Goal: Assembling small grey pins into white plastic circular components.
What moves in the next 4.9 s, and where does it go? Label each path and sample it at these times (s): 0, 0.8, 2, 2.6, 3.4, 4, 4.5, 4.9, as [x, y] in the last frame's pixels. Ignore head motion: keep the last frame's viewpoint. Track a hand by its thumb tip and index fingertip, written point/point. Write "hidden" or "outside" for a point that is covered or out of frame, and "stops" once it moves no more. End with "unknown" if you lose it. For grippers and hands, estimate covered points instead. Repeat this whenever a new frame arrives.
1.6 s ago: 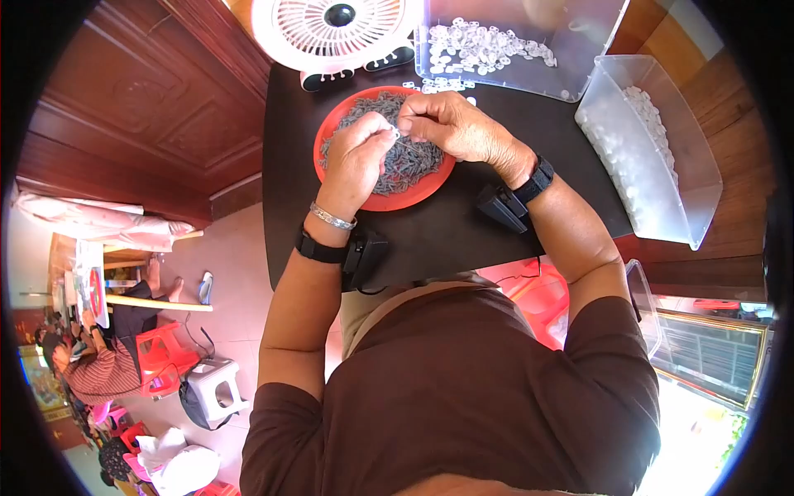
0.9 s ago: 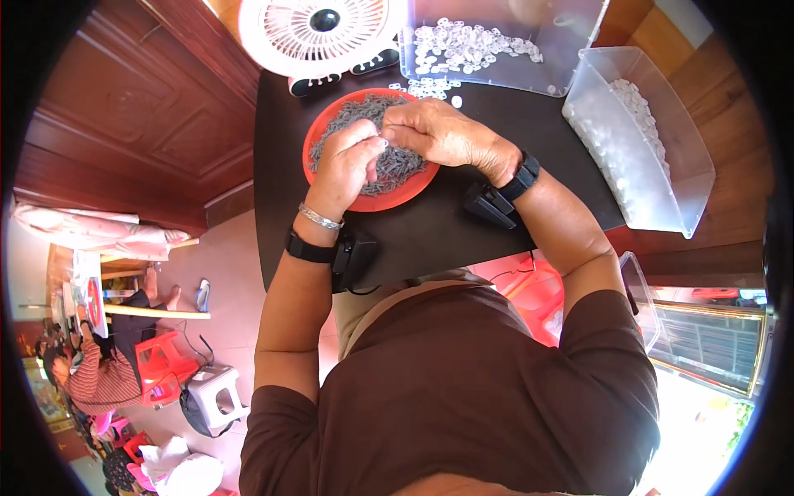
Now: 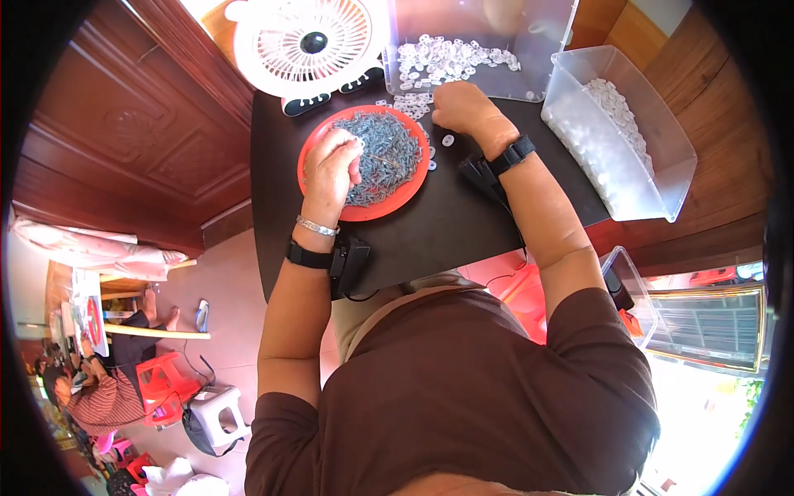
small white plastic base piece: [359, 141] [368, 144] [373, 145] [365, 143] [360, 168] [357, 186] [352, 177] [355, 175]
white oval plastic cap: hidden [380, 130] [370, 137] [362, 133] [352, 136] [335, 131] [322, 132] [325, 132]
left hand: [356, 141]/[359, 156] [363, 143]/[366, 159] [368, 148]/[371, 159] [361, 142]/[365, 153] [342, 134]/[358, 145] [331, 130]/[342, 144] [317, 132]/[330, 143] [317, 134]/[335, 138]
right hand: [439, 113]/[444, 109] [388, 129]/[377, 121] [381, 142]/[369, 135] [375, 137]/[363, 127] [365, 151]/[363, 139] [363, 156]/[366, 154] [358, 181]/[364, 165] [362, 182]/[362, 167]

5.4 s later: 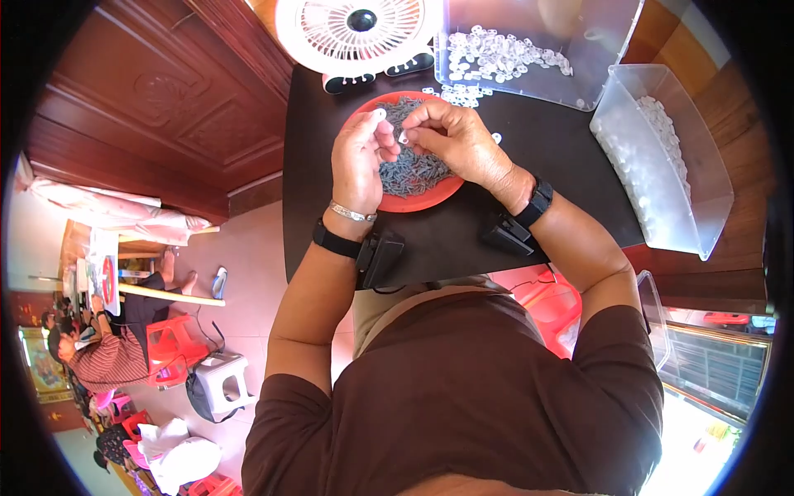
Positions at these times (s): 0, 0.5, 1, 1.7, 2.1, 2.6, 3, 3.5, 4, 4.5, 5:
small white plastic base piece: [403, 138] [410, 119] [410, 121] [417, 131] [422, 163] stops
white oval plastic cap: [380, 114] [400, 123] [398, 119] [394, 116] [403, 120] [401, 119] [402, 127] [404, 130] [429, 180] stops
left hand: [371, 114]/[384, 125] [390, 120]/[403, 136] [391, 122]/[404, 138] [387, 120]/[399, 134] [397, 124]/[409, 128] [399, 126]/[408, 131] [397, 124]/[406, 136] [409, 128]/[412, 131] [400, 123]/[403, 130] [413, 154]/[402, 149] [394, 140]/[392, 141]
right hand: [411, 137]/[406, 131] [417, 118]/[414, 112] [417, 120]/[415, 114] [419, 129]/[416, 121] [412, 139]/[415, 129] [411, 135]/[410, 130] [418, 137]/[420, 138] [419, 125]/[426, 135] [428, 116]/[432, 118] [428, 120]/[426, 117] [428, 118]/[425, 113]

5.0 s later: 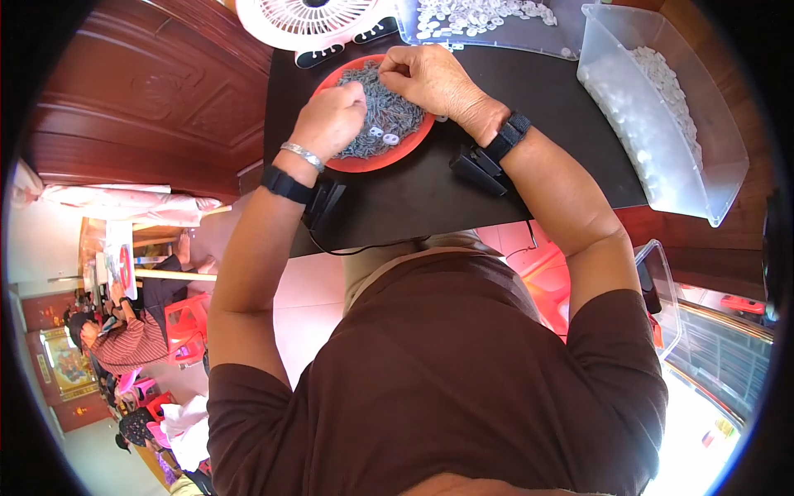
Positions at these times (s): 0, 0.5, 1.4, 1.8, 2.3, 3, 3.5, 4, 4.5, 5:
small white plastic base piece: [376, 131] [371, 119] [362, 97] [362, 84] [354, 94] [354, 92] [362, 102] [367, 103] [351, 94] [345, 91]
left hand: [360, 104]/[361, 105] [371, 132]/[372, 123] [359, 89]/[368, 100] [366, 87]/[371, 100] [351, 88]/[362, 101] [357, 96]/[361, 109] [360, 105]/[363, 117] [369, 107]/[364, 118] [355, 94]/[357, 110] [348, 93]/[351, 107]
right hand: [389, 79]/[388, 74] [385, 81]/[385, 75] [369, 90]/[365, 89] [372, 81]/[373, 77] [368, 100]/[365, 94] [379, 86]/[373, 86] [375, 98]/[376, 97] [378, 101]/[384, 100] [377, 99]/[389, 98] [399, 143]/[398, 134]

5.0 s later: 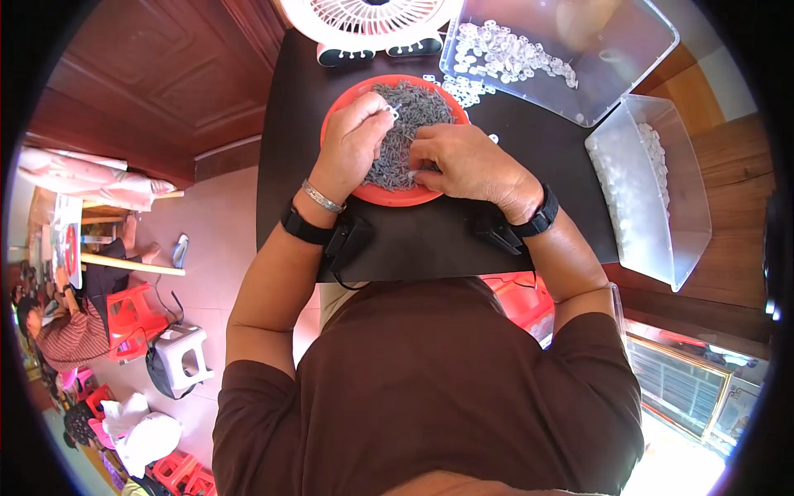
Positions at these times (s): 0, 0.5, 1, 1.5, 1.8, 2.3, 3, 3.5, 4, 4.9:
small white plastic base piece: [393, 113] [401, 117] [401, 123] [405, 121] [397, 122] [405, 122] [405, 125] stops
white oval plastic cap: [413, 176] [415, 122] [418, 115] [412, 128] [409, 127] [422, 108] [415, 115] [408, 120] [406, 118] [411, 129]
left hand: [389, 113]/[386, 129] [397, 117]/[394, 134] [398, 122]/[395, 137] [395, 118]/[402, 134] [389, 117]/[394, 133] [398, 121]/[399, 138] [401, 126]/[396, 143] [402, 125]/[399, 143] [401, 125]/[404, 143] [394, 123]/[406, 139]
right hand: [422, 176]/[423, 167] [425, 119]/[418, 114] [430, 118]/[420, 105] [419, 132]/[407, 118] [416, 134]/[406, 124] [432, 104]/[424, 99] [424, 116]/[418, 108] [419, 127]/[413, 118] [417, 125]/[410, 117] [407, 145]/[408, 125]

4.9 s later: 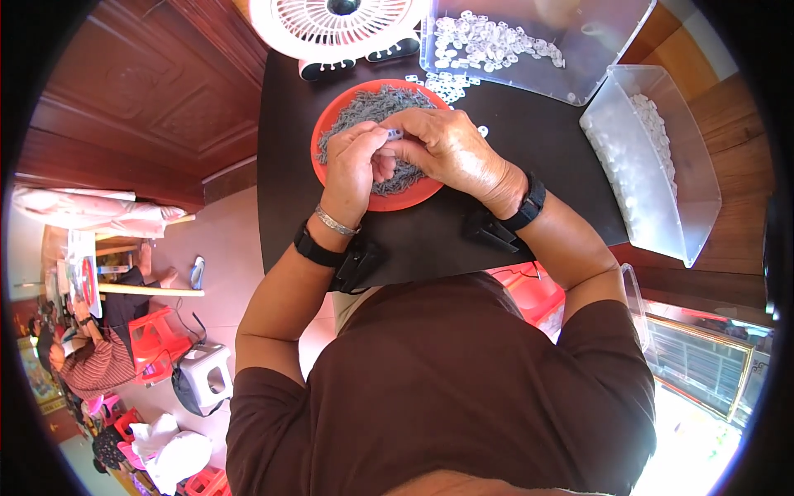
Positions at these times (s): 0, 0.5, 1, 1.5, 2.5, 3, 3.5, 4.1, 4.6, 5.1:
small white plastic base piece: [393, 134] [395, 140] [401, 131] [534, 22] hidden hidden hidden hidden hidden hidden
white oval plastic cap: [393, 134] [395, 140] [401, 131] [534, 22] hidden hidden hidden hidden hidden hidden
small white plastic base piece: hidden hidden hidden hidden hidden [460, 107] [429, 109] [408, 113] [390, 117] [382, 120]
left hand: [378, 129]/[392, 144] [381, 132]/[381, 160] [384, 126]/[396, 144] [376, 128]/[384, 148] [383, 124]/[389, 144] [388, 124]/[392, 143] [392, 125]/[401, 142] [377, 118]/[388, 134] stops
right hand: [392, 150]/[391, 130] [389, 153]/[398, 139] [394, 150]/[388, 125] [533, 39]/[548, 22] [467, 95]/[457, 93] [475, 101]/[465, 97] [430, 100]/[425, 93] [393, 133]/[392, 123] [399, 121]/[396, 119] [395, 134]/[392, 124]

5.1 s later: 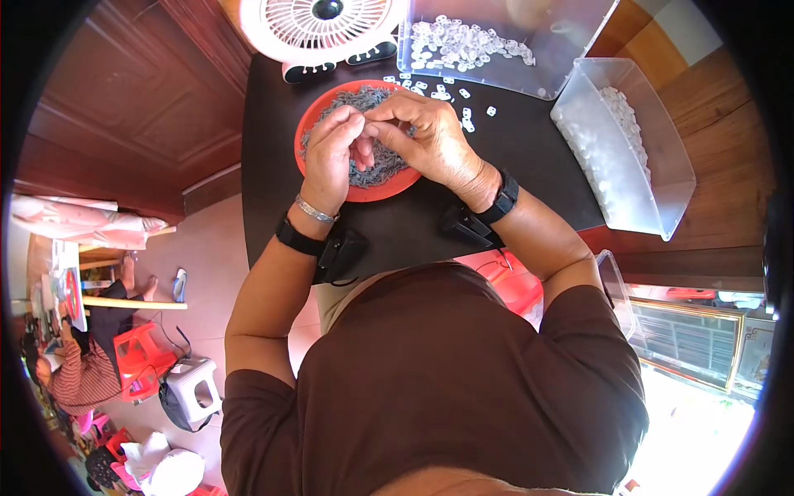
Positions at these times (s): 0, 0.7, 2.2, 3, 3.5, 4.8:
small white plastic base piece: [362, 115] [352, 114] [358, 116] [376, 129] stops
left hand: [357, 115]/[372, 130] [345, 110]/[352, 125] [352, 111]/[360, 126] [372, 127]/[373, 142] stops
right hand: [375, 128]/[372, 119] [426, 86]/[424, 76] [385, 126]/[377, 119] [388, 120]/[377, 108] [387, 120]/[379, 109] [382, 118]/[379, 121]

